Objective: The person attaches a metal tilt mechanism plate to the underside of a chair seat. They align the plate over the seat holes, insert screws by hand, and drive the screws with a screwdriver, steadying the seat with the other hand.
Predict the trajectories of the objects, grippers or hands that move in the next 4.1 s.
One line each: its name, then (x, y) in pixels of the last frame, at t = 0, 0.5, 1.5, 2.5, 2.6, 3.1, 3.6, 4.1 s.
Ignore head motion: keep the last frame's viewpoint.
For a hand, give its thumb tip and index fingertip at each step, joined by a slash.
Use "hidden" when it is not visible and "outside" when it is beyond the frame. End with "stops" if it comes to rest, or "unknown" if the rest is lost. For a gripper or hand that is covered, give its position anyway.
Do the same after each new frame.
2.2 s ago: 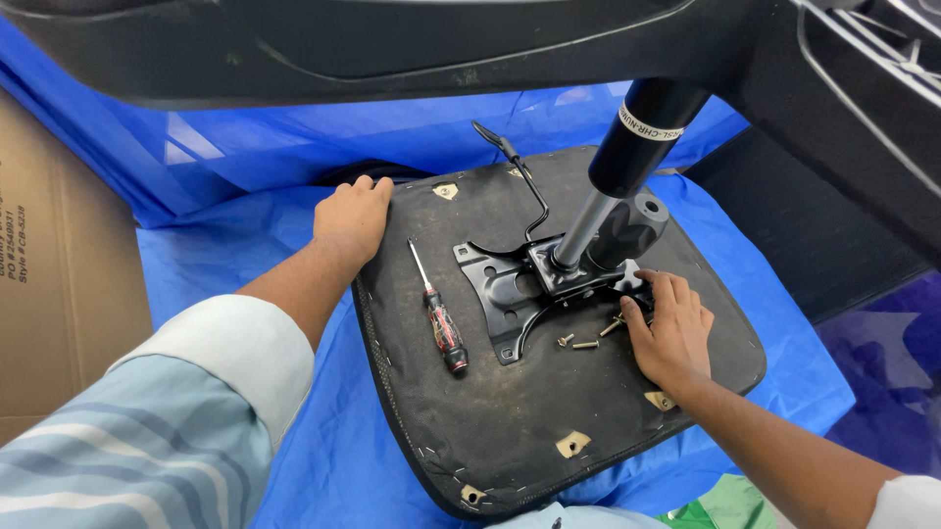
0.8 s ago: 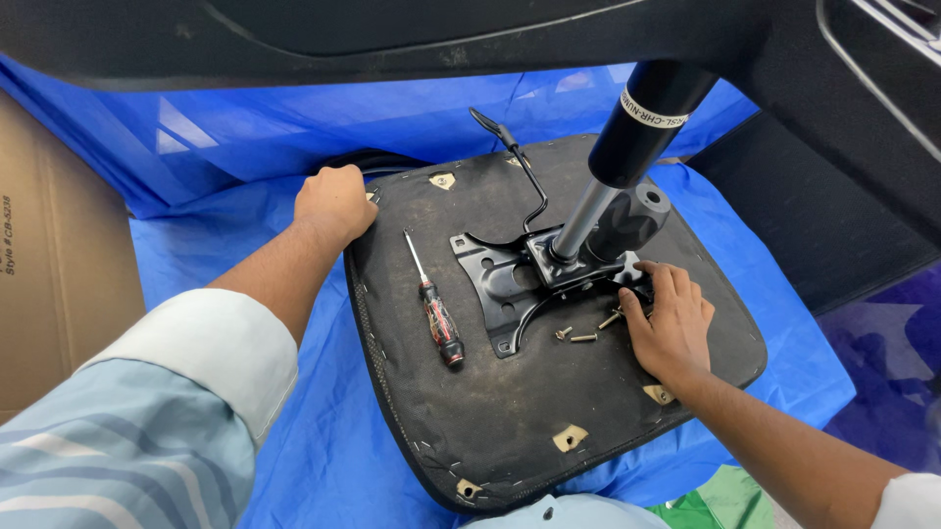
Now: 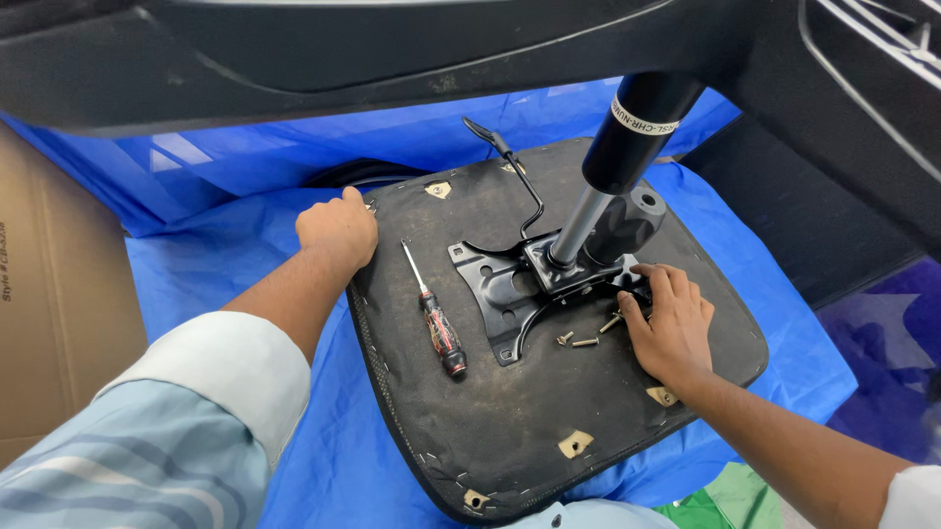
screwdriver with red and black handle: (432, 312) (432, 312) (432, 312) (432, 312) (432, 312) (450, 327) (451, 329) (427, 245)
silver screw: (369, 207) (373, 209) (377, 223) (481, 303) stops
left hand: (366, 218)/(349, 214) (359, 217)/(352, 217) (364, 230)/(357, 230) (478, 310)/(445, 291) (480, 322)/(442, 290) (483, 358)/(457, 297) (484, 356)/(457, 296) (428, 240)/(406, 210)

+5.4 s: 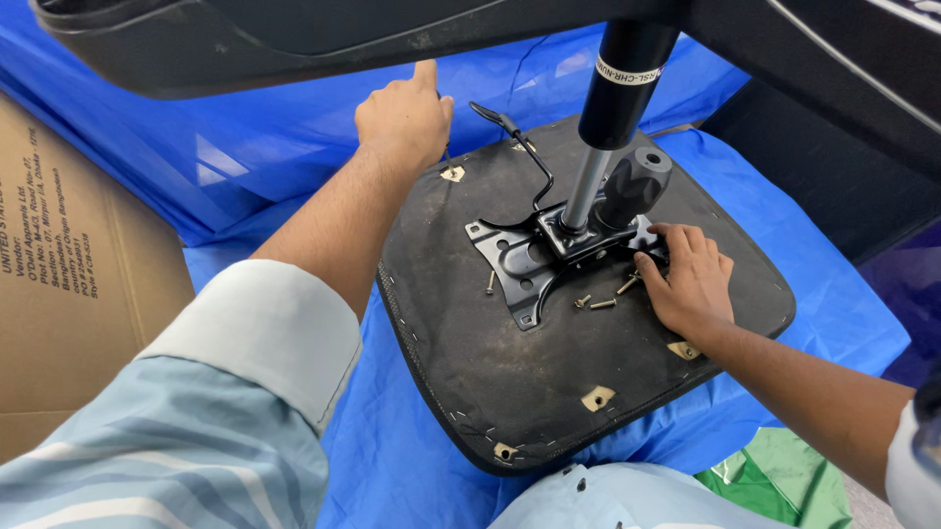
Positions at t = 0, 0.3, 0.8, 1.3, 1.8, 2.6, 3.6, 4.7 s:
left hand: (446, 104)/(421, 84) (450, 88)/(433, 87) (457, 105)/(438, 95) (445, 99)/(424, 93) (447, 94)/(425, 93) (452, 97)/(430, 94) (445, 91)/(419, 93) (456, 94)/(434, 92)

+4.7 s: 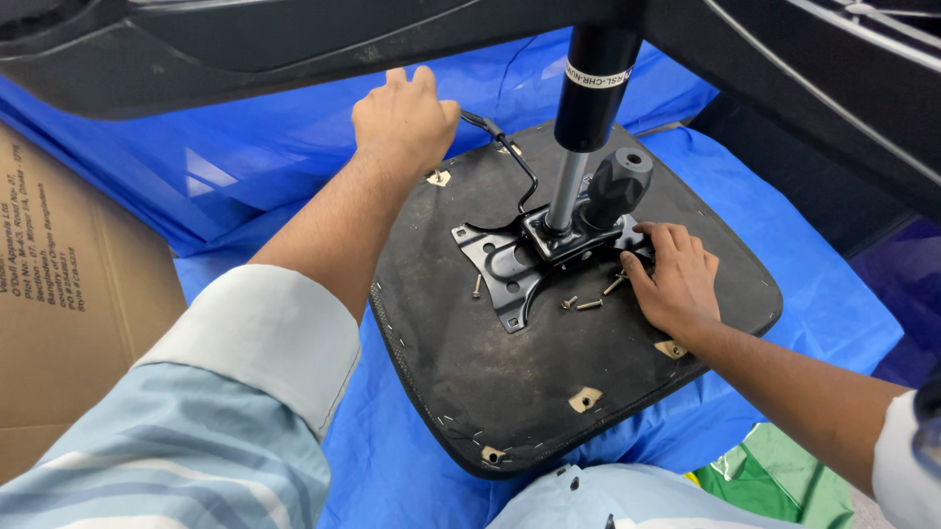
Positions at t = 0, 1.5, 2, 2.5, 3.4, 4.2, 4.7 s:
screwdriver with red and black handle: (432, 144) hidden (404, 154) (440, 287) stops
left hand: (442, 97)/(420, 95) (441, 94)/(420, 91) (415, 126)/(399, 142) (452, 307)/(427, 263) (440, 189)/(445, 184) (438, 179)/(432, 168) (440, 171)/(424, 169)

